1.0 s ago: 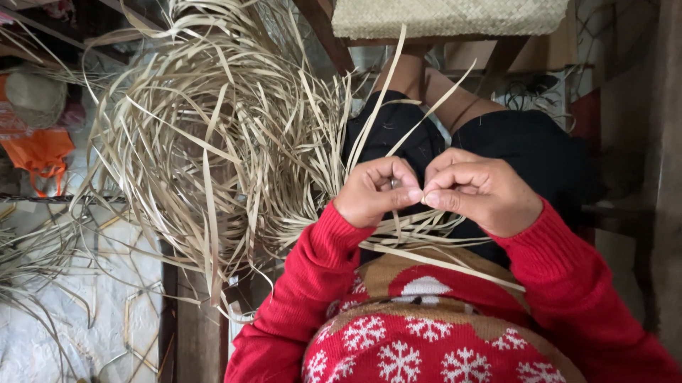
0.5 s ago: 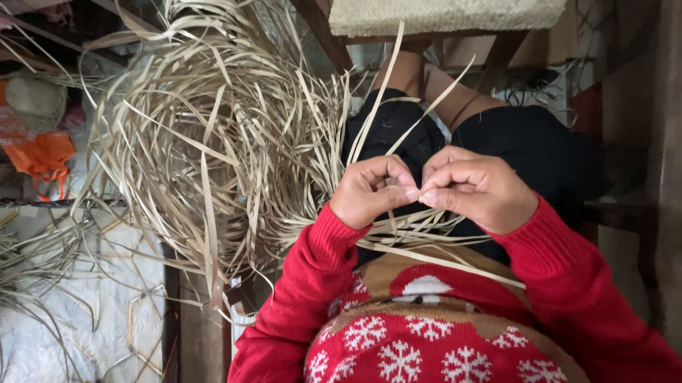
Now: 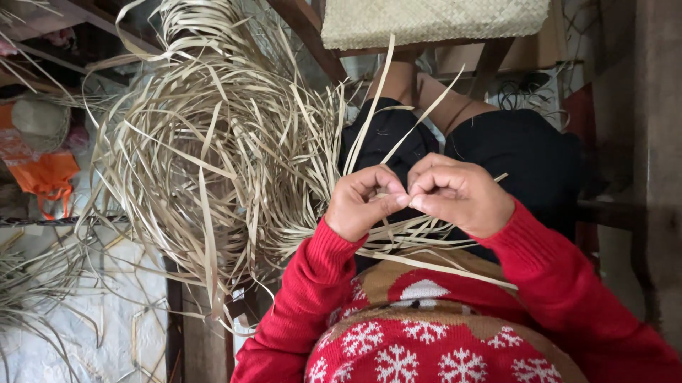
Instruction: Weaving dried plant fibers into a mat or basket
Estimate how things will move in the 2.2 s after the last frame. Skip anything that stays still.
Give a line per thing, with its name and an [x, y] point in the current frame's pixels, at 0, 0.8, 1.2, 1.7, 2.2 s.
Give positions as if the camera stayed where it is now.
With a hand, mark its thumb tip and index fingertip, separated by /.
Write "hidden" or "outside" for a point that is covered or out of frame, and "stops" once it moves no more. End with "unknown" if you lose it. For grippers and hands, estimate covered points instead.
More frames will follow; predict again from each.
left hand: [409, 201]/[402, 195] [400, 190]/[405, 183] [399, 192]/[401, 189] [394, 195]/[398, 192] [396, 189]/[402, 190]
right hand: [413, 205]/[417, 205] [411, 186]/[412, 187] [406, 190]/[407, 193] [412, 193]/[416, 194] [421, 189]/[421, 190]

